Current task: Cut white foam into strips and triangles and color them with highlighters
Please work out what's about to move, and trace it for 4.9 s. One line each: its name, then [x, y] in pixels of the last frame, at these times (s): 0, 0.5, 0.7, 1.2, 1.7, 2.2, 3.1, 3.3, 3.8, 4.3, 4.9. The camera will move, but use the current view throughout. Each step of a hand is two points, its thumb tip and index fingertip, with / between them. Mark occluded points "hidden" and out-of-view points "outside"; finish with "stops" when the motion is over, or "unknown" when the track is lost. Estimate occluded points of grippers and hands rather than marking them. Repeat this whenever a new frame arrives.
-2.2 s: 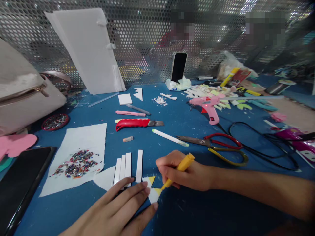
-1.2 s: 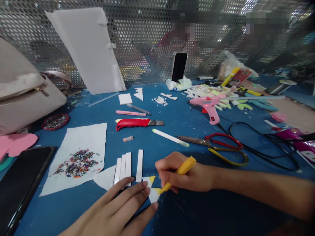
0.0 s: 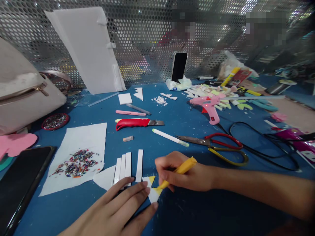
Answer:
yellow highlighter: [177, 173] [176, 173] [174, 172] [174, 172] [176, 172] [179, 173] [178, 169] [177, 168] [178, 167] [176, 165] [174, 169]
right hand: [156, 179]/[166, 184] [154, 177]/[163, 181] [153, 178]/[162, 180] [154, 180]/[162, 182] [156, 177]/[165, 185] [157, 176]/[169, 186] [158, 167]/[170, 180] [156, 166]/[168, 175] [156, 164]/[168, 176] [159, 162]/[165, 173] [158, 172]/[149, 175]

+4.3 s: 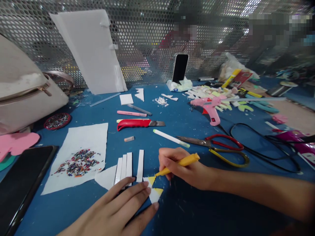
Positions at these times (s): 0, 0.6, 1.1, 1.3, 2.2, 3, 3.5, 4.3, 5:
yellow highlighter: [177, 165] [176, 170] [176, 170] [176, 168] [185, 171] [175, 167] [177, 168] [181, 172] [179, 169]
left hand: [145, 227]/[159, 207] [145, 224]/[156, 209] [143, 233]/[157, 213] [147, 231]/[157, 214] [148, 224]/[160, 207] [148, 224]/[159, 206] stops
right hand: [160, 162]/[166, 173] [159, 172]/[150, 175] [162, 175]/[150, 173] [160, 169]/[151, 171] [168, 165]/[163, 175] [155, 168]/[166, 172] [158, 169]/[170, 178] [159, 172]/[173, 182] [159, 166]/[169, 179]

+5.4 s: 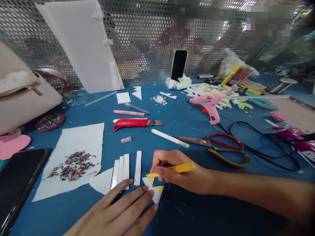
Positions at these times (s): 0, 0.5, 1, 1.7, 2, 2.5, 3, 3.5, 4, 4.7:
yellow highlighter: [173, 170] [175, 170] [175, 169] [175, 170] [173, 168] [174, 168] [175, 168] [176, 167] stops
left hand: outside/[158, 210] [142, 234]/[158, 210] outside/[158, 211] [144, 234]/[158, 210] [141, 232]/[157, 210] [141, 231]/[158, 210] [143, 235]/[158, 212] [140, 232]/[159, 212] [141, 232]/[158, 209] [140, 234]/[158, 210]
right hand: [154, 173]/[160, 178] [155, 166]/[161, 180] [156, 166]/[163, 180] [154, 166]/[162, 179] [154, 166]/[162, 177] [154, 166]/[163, 177] [154, 165]/[162, 177] [155, 163]/[163, 177] [156, 162]/[165, 177] [156, 159]/[165, 176]

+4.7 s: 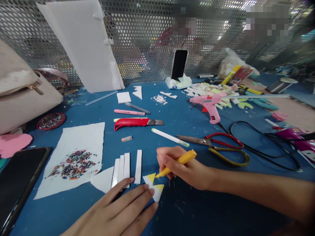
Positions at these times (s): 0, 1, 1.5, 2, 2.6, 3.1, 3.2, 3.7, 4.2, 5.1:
yellow highlighter: [177, 164] [178, 164] [179, 174] [179, 172] [177, 169] [176, 170] [179, 172] [177, 168] [176, 167] [177, 165]
right hand: [156, 158]/[165, 174] [158, 157]/[167, 174] [157, 174]/[171, 183] [157, 170]/[170, 182] [157, 169]/[170, 181] [157, 169]/[170, 180] [156, 169]/[170, 181] [157, 165]/[169, 180] [156, 163]/[169, 179] [156, 161]/[169, 178]

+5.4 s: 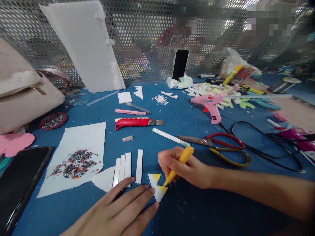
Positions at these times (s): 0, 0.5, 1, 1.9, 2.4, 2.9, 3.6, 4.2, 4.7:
left hand: [142, 229]/[159, 208] [141, 229]/[159, 207] [141, 230]/[159, 207] [146, 224]/[159, 207] [146, 224]/[160, 205] [148, 227]/[159, 206] [147, 223]/[159, 204] stops
right hand: [159, 158]/[171, 178] [158, 161]/[173, 181] [159, 161]/[173, 180] [155, 164]/[165, 174] [156, 163]/[166, 177] [157, 164]/[170, 179] [156, 166]/[171, 181] [156, 164]/[161, 172] [155, 163]/[162, 173]

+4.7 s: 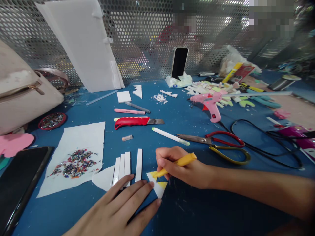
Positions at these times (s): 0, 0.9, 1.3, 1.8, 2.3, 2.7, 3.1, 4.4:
right hand: [155, 162]/[162, 172] [157, 163]/[168, 178] [157, 161]/[171, 180] [157, 158]/[169, 178] [157, 157]/[169, 177] [158, 156]/[170, 177] [158, 155]/[170, 176] [160, 153]/[172, 174]

